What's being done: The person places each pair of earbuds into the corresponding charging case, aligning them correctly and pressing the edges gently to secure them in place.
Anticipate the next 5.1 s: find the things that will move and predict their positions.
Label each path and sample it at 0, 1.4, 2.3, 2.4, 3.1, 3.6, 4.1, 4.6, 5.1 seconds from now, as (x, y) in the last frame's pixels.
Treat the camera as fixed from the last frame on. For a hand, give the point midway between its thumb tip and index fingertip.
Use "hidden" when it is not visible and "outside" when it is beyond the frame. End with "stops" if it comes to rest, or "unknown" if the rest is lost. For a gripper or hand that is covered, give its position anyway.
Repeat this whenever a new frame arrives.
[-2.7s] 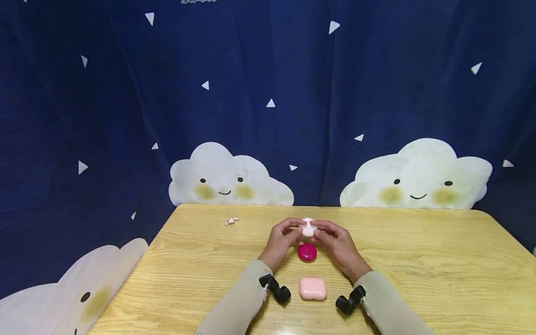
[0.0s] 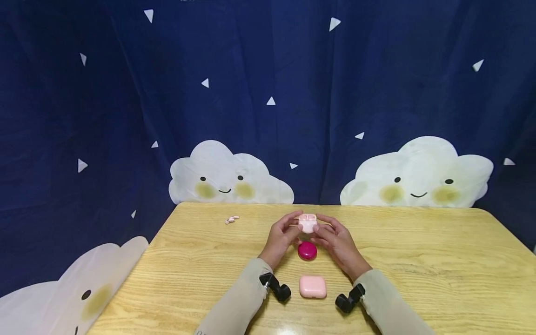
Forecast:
left hand: (305, 219) (305, 220) (287, 211) (279, 208) (233, 207) (230, 217) (231, 221) stops

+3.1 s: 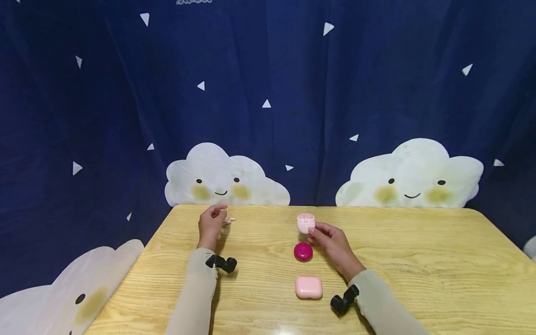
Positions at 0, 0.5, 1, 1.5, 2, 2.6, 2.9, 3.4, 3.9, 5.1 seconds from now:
pale pink earbud: (231, 219) (231, 219) (231, 219) (231, 219) (230, 219) (229, 221) (229, 222) (234, 219) (253, 208) (279, 206)
left hand: (229, 209) (227, 219) (227, 223) (228, 223) (228, 225) (231, 226) (232, 225) (237, 220) (256, 210) (282, 207)

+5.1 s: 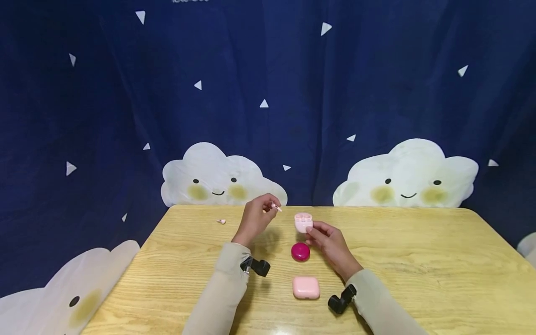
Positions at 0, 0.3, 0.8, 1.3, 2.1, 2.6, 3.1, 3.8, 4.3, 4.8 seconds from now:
pale pink earbud: (276, 207) (278, 208) (280, 208) (281, 207) (283, 207) (289, 208) (297, 212) (301, 216) stops
left hand: (280, 207) (281, 209) (284, 210) (286, 207) (286, 208) (294, 208) (301, 212) (306, 216) stops

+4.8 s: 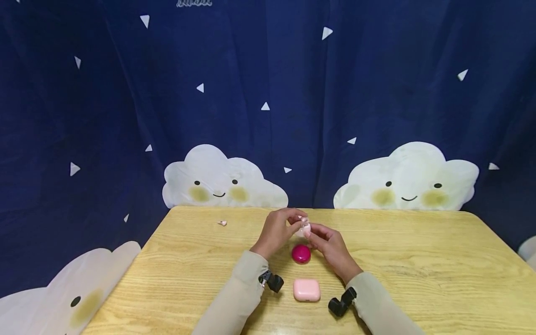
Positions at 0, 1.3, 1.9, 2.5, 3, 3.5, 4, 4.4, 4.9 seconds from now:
left hand: (308, 220) (307, 221) (307, 221) (306, 221) (306, 223) (301, 219) (282, 218) (266, 214) (238, 214)

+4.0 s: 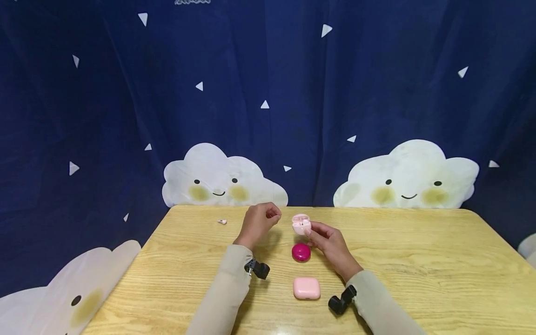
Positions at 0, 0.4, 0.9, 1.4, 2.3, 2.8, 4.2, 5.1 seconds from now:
left hand: (282, 216) (266, 213) (238, 213) (225, 213) (225, 218) (227, 222) (227, 230) (228, 230)

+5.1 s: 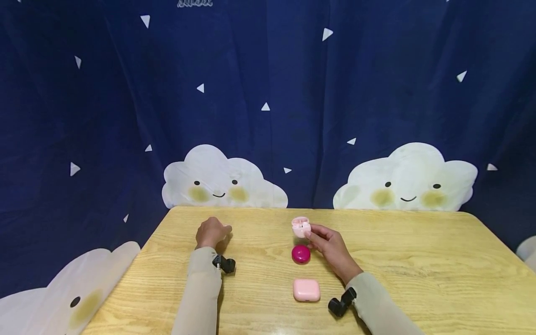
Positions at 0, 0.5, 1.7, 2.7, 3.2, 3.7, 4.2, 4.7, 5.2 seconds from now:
pale pink earbud: hidden hidden hidden (265, 206) (273, 209) (277, 211) (281, 212) (286, 214) (289, 216)
left hand: (228, 232) (229, 230) (248, 214) (269, 208) (282, 212) (285, 212) (286, 211) (290, 213) (292, 216)

